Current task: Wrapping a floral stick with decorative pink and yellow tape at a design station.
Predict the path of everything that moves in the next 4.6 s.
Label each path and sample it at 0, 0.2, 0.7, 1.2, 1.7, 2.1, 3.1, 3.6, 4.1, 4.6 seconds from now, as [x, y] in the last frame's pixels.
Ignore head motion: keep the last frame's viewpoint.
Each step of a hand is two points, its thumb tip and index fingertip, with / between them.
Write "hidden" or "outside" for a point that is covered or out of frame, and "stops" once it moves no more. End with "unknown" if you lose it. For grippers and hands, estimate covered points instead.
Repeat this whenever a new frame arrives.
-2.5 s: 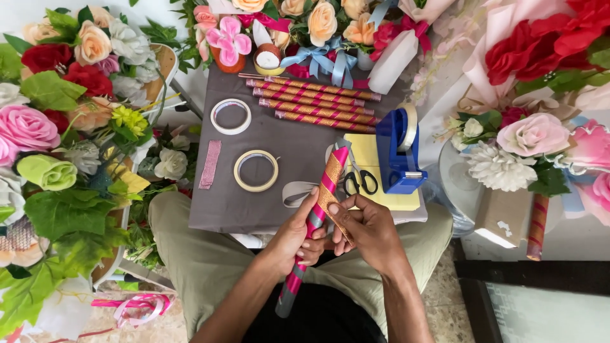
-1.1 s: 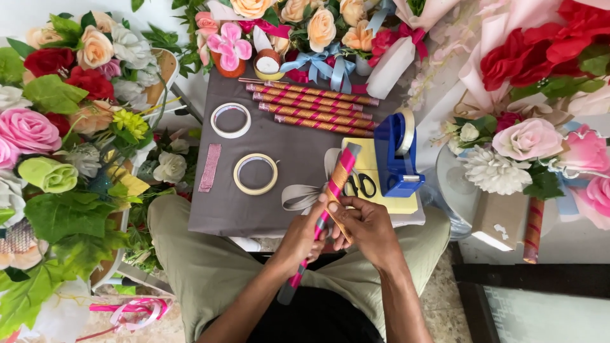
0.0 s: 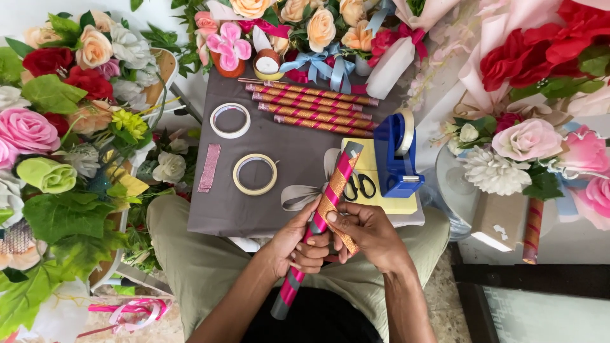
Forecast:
gray stick with pink spiral tape: [317, 227] [322, 225] [324, 219] [316, 214] [319, 221] [321, 223] [322, 210] [321, 211] [323, 216] [330, 210]
left hand: [315, 196]/[307, 240] [322, 194]/[333, 249] [327, 199]/[327, 243] [313, 183]/[314, 232] [315, 192]/[308, 238] [317, 196]/[313, 245] [320, 194]/[319, 242] [312, 191]/[309, 242] [313, 197]/[308, 245] [331, 198]/[330, 245]

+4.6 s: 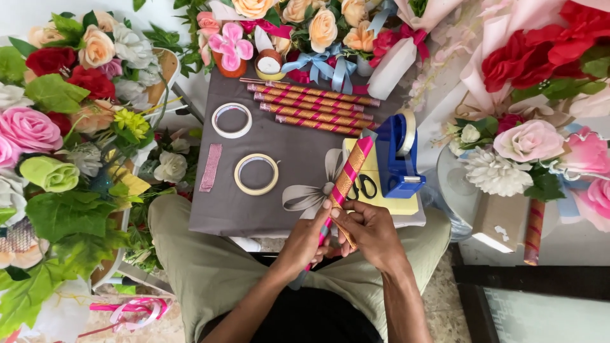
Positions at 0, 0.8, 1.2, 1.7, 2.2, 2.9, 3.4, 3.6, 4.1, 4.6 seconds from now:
gray stick with pink spiral tape: [331, 211] [324, 206] [327, 211] [337, 199] [325, 196] [329, 200] [335, 196] [336, 196] [331, 192] [325, 188]
left hand: [332, 198]/[331, 245] [315, 190]/[312, 238] [315, 197]/[308, 244] [329, 196]/[332, 243] [318, 190]/[320, 236] [314, 195]/[308, 239] [325, 191]/[334, 242] [334, 198]/[333, 242] [321, 194]/[324, 241] [310, 187]/[312, 235]
right hand: [333, 214]/[329, 213] [327, 219]/[330, 228] [327, 222]/[328, 222] [333, 210]/[331, 211] [327, 214]/[327, 217] [325, 217]/[325, 215] [328, 213]/[324, 214] [330, 212]/[328, 213] [325, 212]/[323, 210] [327, 215]/[329, 223]

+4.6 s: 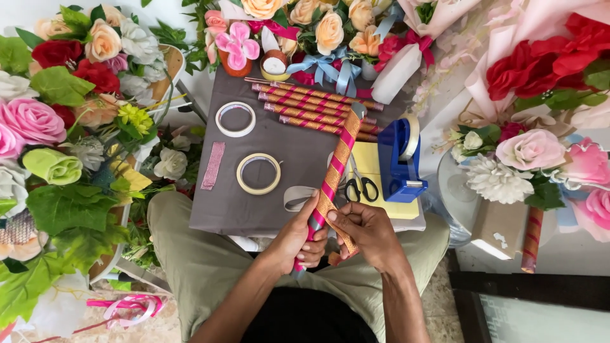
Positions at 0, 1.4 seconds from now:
left hand: [314, 187]/[314, 236] [326, 197]/[321, 243]

